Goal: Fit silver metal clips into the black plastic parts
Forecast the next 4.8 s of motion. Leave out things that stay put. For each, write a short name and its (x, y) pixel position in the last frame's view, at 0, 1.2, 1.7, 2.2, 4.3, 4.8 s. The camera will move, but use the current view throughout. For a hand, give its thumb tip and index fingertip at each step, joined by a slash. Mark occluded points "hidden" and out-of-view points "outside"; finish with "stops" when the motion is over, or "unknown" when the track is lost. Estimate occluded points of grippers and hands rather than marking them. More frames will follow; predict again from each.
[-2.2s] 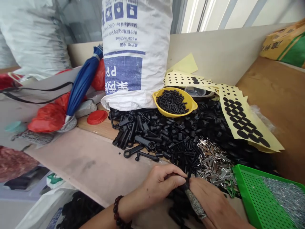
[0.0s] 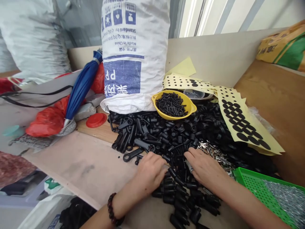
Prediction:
black plastic part: hidden (183, 165) (187, 175) (193, 181) (195, 196) (194, 197)
left hand: (165, 171)/(167, 171) (186, 172)/(189, 164) (190, 178)/(198, 173) (196, 181)/(198, 179) (199, 200)/(204, 197) (199, 198)/(197, 196)
right hand: (198, 165)/(188, 165) (200, 171)/(188, 164) (204, 180)/(196, 184) (205, 187)/(201, 195) (203, 203)/(210, 218) (209, 215)/(201, 217)

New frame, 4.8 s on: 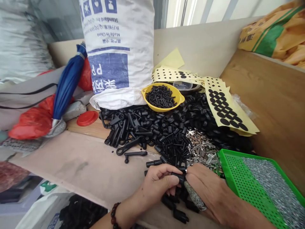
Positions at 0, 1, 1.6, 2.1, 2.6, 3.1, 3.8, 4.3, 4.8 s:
black plastic part: hidden hidden hidden (166, 149) (175, 152) (180, 156) (180, 156) (178, 162) (183, 171)
left hand: (182, 177)/(183, 177) (164, 184)/(168, 185) (152, 153)/(159, 153) (168, 153)/(171, 151) (178, 157)/(179, 152) (179, 155)/(179, 154) (181, 154)/(180, 153) (180, 166)/(186, 160) (184, 173)/(188, 168)
right hand: (191, 191)/(186, 194) (173, 159)/(167, 158) (178, 151)/(174, 151) (179, 150)/(170, 146) (186, 150)/(174, 143) (186, 153)/(178, 145) (193, 162)/(181, 154) (193, 168)/(185, 173) (193, 173)/(191, 182)

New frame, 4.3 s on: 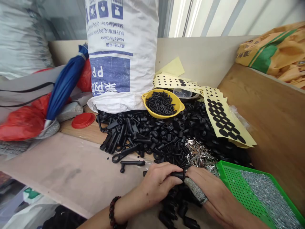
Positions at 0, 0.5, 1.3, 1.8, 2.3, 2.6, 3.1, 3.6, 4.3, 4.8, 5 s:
black plastic part: (178, 175) (184, 185) (184, 188) (181, 191) (187, 198) (184, 201) (187, 216) (186, 211) hidden hidden hidden
left hand: (181, 180)/(187, 173) (186, 189)/(190, 183) (185, 188)/(187, 190) (181, 198)/(186, 192) (187, 201)/(192, 195) (186, 204)/(191, 199) (188, 223)/(195, 215) (186, 215)/(192, 209) (180, 198)/(182, 197) (159, 158)/(161, 156) (160, 152)/(159, 152)
right hand: (194, 183)/(186, 187) (195, 189)/(192, 198) (196, 195)/(189, 198) (207, 200)/(192, 203) (201, 206)/(189, 203) (199, 213)/(187, 210) (207, 228)/(189, 214) (200, 221)/(189, 220) (201, 175)/(187, 170) (190, 166)/(182, 164) (191, 164)/(182, 163)

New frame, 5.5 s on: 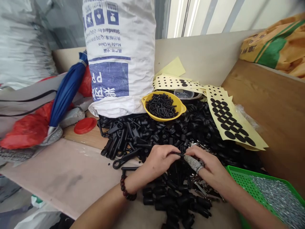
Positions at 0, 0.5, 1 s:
left hand: (178, 155)/(182, 156) (186, 160)/(183, 147) (156, 159)/(162, 159)
right hand: (195, 164)/(186, 162) (188, 165)/(183, 163) (197, 165)/(185, 163)

